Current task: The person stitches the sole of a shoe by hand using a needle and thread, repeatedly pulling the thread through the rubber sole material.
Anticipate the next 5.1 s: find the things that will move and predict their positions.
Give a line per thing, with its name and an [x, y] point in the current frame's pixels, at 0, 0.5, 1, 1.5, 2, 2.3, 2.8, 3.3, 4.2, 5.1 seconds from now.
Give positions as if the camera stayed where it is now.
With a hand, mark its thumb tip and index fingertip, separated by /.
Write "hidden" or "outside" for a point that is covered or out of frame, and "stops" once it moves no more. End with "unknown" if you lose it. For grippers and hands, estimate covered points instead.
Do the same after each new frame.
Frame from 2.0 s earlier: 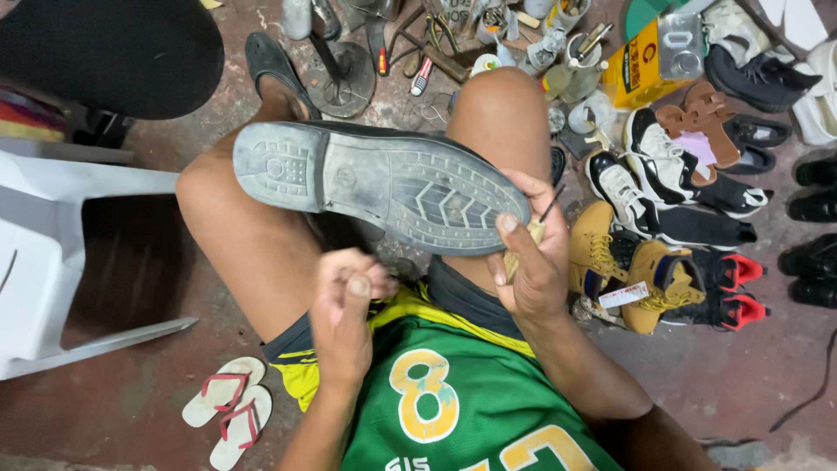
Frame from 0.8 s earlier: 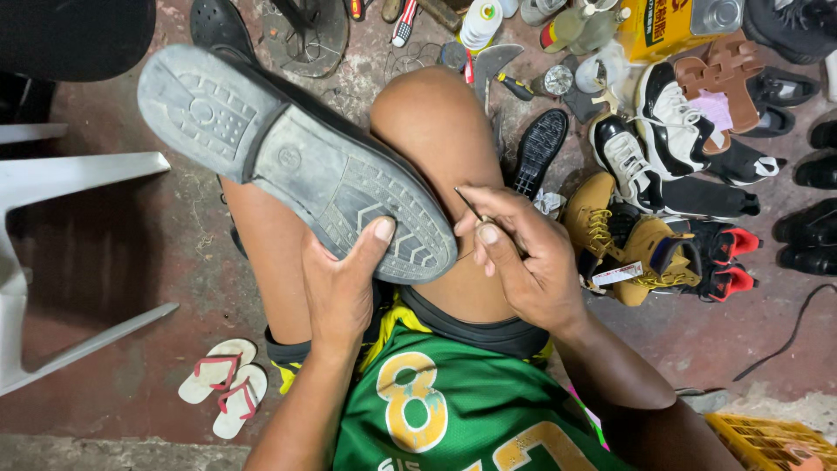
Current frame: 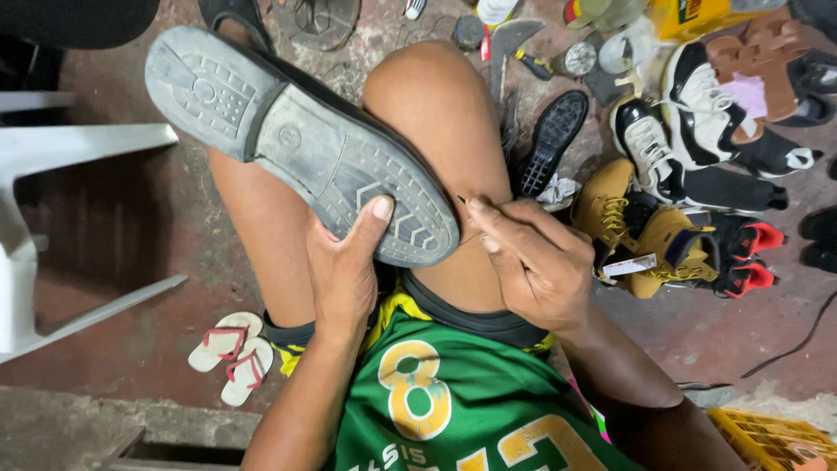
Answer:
wooden-handled stitching awl: [468, 205] [452, 208] [458, 209] [460, 211] [459, 211] [460, 209] [461, 207] [458, 202] [487, 233] hidden
left hand: [383, 205]/[364, 175] [417, 219]/[402, 185] [426, 219]/[402, 183] [419, 212]/[397, 183] [420, 213]/[402, 188] [422, 213]/[402, 188] [426, 214]/[408, 191] [432, 214]/[414, 195] [425, 211]/[410, 185] [437, 217]/[423, 201]
right hand: [490, 225]/[478, 201] [472, 239]/[463, 211] [481, 251]/[469, 217] [478, 256]/[472, 218] [475, 257]/[469, 218] [478, 252]/[472, 215] [480, 245]/[473, 214] [478, 240]/[468, 206] [487, 237]/[472, 201] [471, 234]/[464, 197]

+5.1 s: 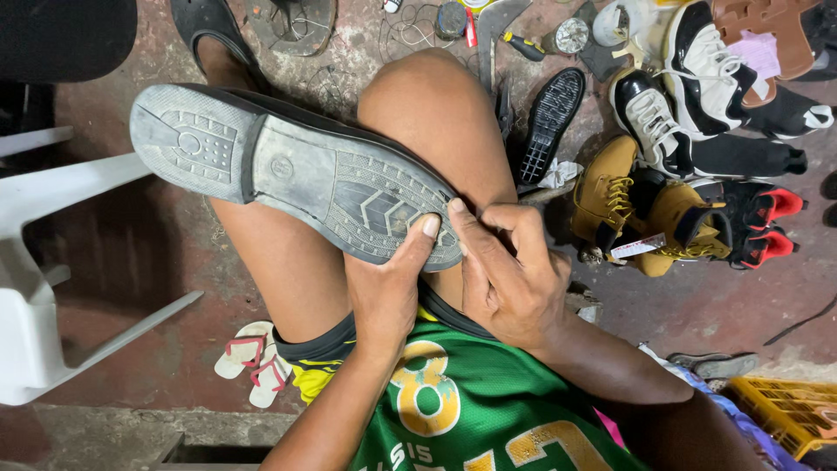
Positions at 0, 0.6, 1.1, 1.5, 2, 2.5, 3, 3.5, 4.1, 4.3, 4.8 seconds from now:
black shoe with gray rubber sole: [298, 173] [299, 173] [298, 178] [309, 161] [328, 185] [323, 185] [322, 188] [323, 191] [326, 188] [331, 189] [325, 195]
left hand: [432, 222]/[417, 205] [434, 225]/[419, 208] [435, 227]/[418, 205] [395, 227]/[395, 191] [438, 260]/[427, 233] [430, 245]/[415, 215] [433, 243]/[419, 218] [435, 245]/[423, 220] [397, 230]/[355, 182] [402, 228]/[366, 184] [407, 233]/[387, 202]
right hand: [468, 240]/[456, 204] [469, 235]/[449, 197] [458, 229]/[439, 192] [471, 222]/[449, 188] [477, 257]/[466, 227] [470, 251]/[453, 214] [466, 243]/[447, 206] [463, 238]/[438, 203] [462, 250]/[443, 216] [459, 247]/[442, 214] [461, 237]/[436, 206]

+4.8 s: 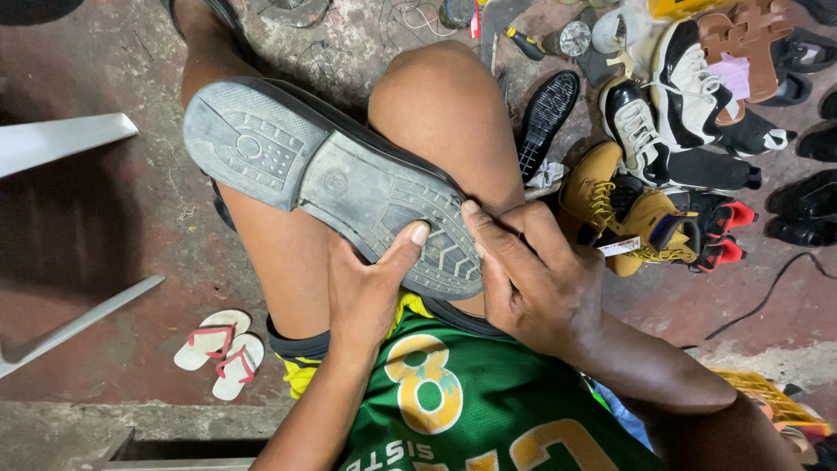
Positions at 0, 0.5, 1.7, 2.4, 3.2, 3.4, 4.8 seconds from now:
black shoe with gray rubber sole: [335, 183] [337, 188] [348, 201] [344, 200] [343, 203] [342, 202] [346, 213]
left hand: [423, 229]/[399, 195] [425, 232]/[406, 205] [424, 254]/[380, 210] [425, 247]/[391, 207] [424, 243]/[395, 207] [423, 243]/[393, 205] [294, 149]/[256, 105]
right hand: [490, 239]/[470, 206] [478, 238]/[461, 202] [495, 253]/[475, 222] [479, 249]/[462, 223] [468, 231]/[445, 211] [465, 226]/[439, 208] [484, 261]/[456, 229]

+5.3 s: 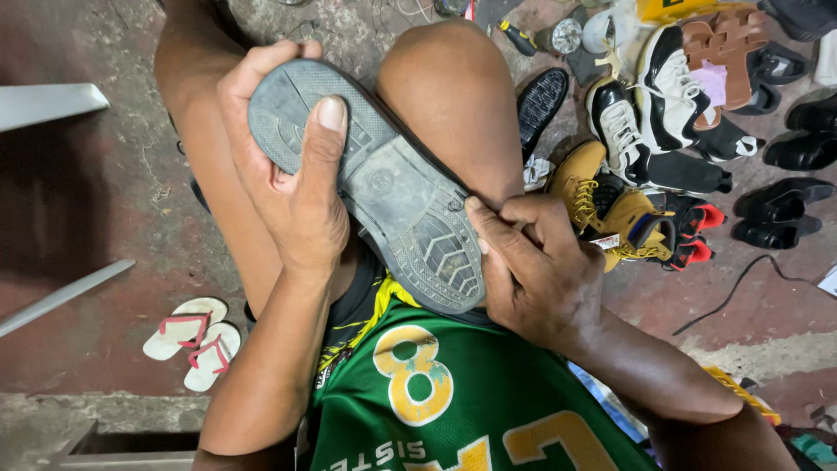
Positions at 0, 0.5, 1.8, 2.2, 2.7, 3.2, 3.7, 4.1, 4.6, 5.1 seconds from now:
black shoe with gray rubber sole: [370, 183] [376, 192] [376, 207] [376, 204] [378, 206] [384, 207] [385, 204] [387, 204] [386, 194] [405, 204]
left hand: [335, 110]/[286, 66] [342, 116]/[293, 74] [337, 132]/[298, 99] [340, 129]/[301, 100] [340, 130]/[301, 97] [346, 127]/[309, 99] [351, 127]/[311, 97] [354, 124]/[312, 94] [355, 118]/[313, 87] [343, 120]/[312, 85]
right hand: [493, 236]/[476, 206] [488, 234]/[469, 204] [477, 234]/[465, 211] [468, 225]/[460, 209] [471, 227]/[456, 207] [466, 219]/[454, 203] [456, 211]/[445, 191] [456, 214]/[442, 189] [446, 195]/[433, 163] [610, 208]/[581, 163]

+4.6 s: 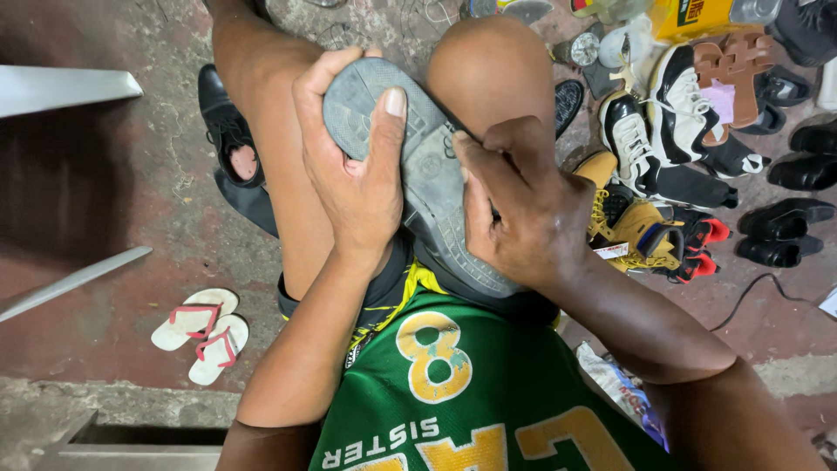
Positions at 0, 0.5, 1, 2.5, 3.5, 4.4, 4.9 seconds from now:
black shoe with gray rubber sole: [418, 173] [434, 184] [435, 185] [420, 165] [411, 148] [375, 128] [363, 130]
wooden-handled stitching awl: hidden [617, 173] [515, 140] [555, 226] [559, 209] [549, 229] [548, 224]
left hand: [395, 99]/[358, 68] [385, 100]/[357, 67] [377, 101]/[354, 55] [378, 181]/[348, 132] [473, 209]/[471, 184] [475, 183]/[463, 166] [466, 180]/[450, 163]
right hand: [474, 178]/[465, 144] [636, 182]/[606, 145] [471, 149]/[495, 119] [491, 240]/[536, 209] [499, 228]/[542, 194] [540, 226]/[548, 192] [539, 223]/[546, 190]

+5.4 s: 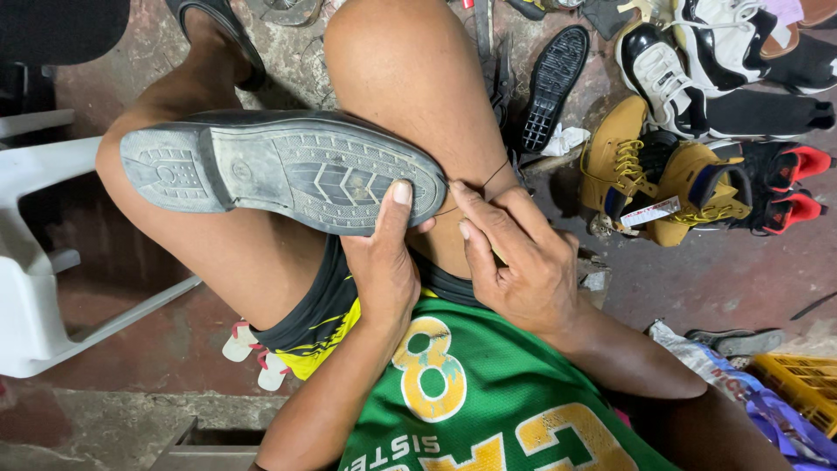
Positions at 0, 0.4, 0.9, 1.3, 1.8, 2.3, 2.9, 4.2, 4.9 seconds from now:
black shoe with gray rubber sole: [284, 170] [283, 172] [289, 169] [291, 169] [290, 169] [291, 166] [294, 164] [298, 164] [309, 158]
left hand: [400, 188]/[388, 173] [400, 191]/[390, 179] [402, 189]/[390, 172] [404, 188]/[392, 172] [404, 188]/[396, 176] [399, 195]/[393, 179] [408, 189]/[399, 175] [419, 194]/[416, 181] [420, 196]/[412, 170]
right hand: [468, 223]/[458, 185] [469, 221]/[457, 182] [471, 212]/[461, 177] [469, 213]/[456, 176] [467, 206]/[454, 176] [474, 219]/[465, 191] [471, 206]/[461, 177] [469, 208]/[451, 172] [428, 173]/[403, 134]

